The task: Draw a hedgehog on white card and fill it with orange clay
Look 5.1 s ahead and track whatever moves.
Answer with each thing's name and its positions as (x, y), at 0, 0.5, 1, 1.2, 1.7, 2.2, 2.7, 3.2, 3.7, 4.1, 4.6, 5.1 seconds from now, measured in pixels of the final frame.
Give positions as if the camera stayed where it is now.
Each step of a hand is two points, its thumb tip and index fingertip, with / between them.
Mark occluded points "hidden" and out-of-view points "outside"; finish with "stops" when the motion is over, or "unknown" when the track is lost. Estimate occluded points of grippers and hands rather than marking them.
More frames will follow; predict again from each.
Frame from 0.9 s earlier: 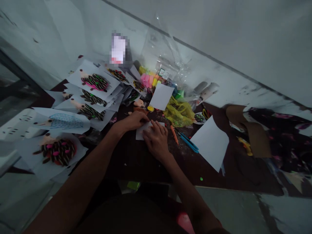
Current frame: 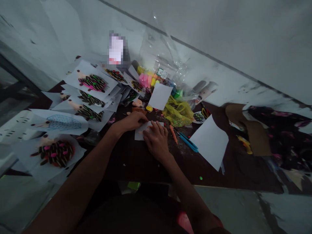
right hand: (145, 136)/(143, 133) (148, 135)/(147, 130) (142, 138)/(141, 133) (141, 138)/(140, 134) (139, 137)/(139, 132) (141, 137)/(139, 133) (157, 131)/(155, 131) (155, 135)/(153, 127) (153, 134)/(152, 127) (151, 136)/(150, 132) (147, 139)/(145, 135) (140, 140)/(139, 133)

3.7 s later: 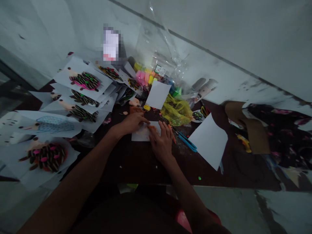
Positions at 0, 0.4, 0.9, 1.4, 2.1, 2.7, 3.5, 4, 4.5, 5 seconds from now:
right hand: (151, 135)/(150, 127) (148, 136)/(147, 132) (145, 140)/(143, 136) (137, 140)/(136, 134) (138, 138)/(136, 131) (137, 138)/(135, 133) (150, 135)/(148, 129) (147, 138)/(145, 133) (150, 136)/(149, 130) (147, 138)/(145, 133)

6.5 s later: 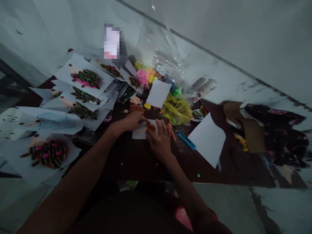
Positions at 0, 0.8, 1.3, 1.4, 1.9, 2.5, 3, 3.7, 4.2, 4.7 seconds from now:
right hand: (148, 135)/(146, 130) (148, 138)/(145, 132) (150, 138)/(147, 134) (149, 139)/(146, 134) (151, 137)/(148, 132) (155, 136)/(151, 133) (156, 136)/(153, 132) (157, 138)/(154, 133) (154, 135)/(152, 129) (156, 136)/(154, 131)

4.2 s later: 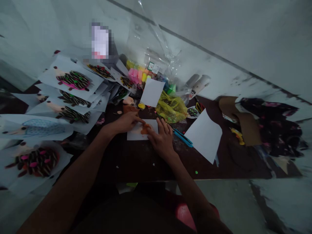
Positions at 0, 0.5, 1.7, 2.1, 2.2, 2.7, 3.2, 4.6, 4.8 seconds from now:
right hand: (149, 135)/(147, 129) (152, 136)/(150, 130) (153, 133)/(150, 126) (149, 133)/(148, 126) (150, 133)/(148, 126) (151, 131)/(149, 126) (150, 130)/(148, 127) (145, 132)/(143, 126) (144, 131)/(142, 126)

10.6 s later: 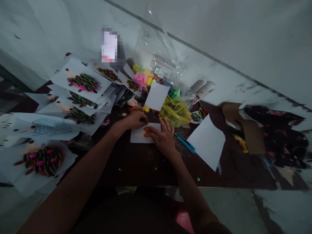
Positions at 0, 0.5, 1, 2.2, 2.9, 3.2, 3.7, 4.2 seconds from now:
right hand: (151, 133)/(148, 127) (149, 134)/(148, 127) (149, 135)/(148, 128) (152, 135)/(151, 128) (154, 134)/(152, 127) (156, 133)/(154, 127) (165, 134)/(157, 127) (160, 133)/(152, 128)

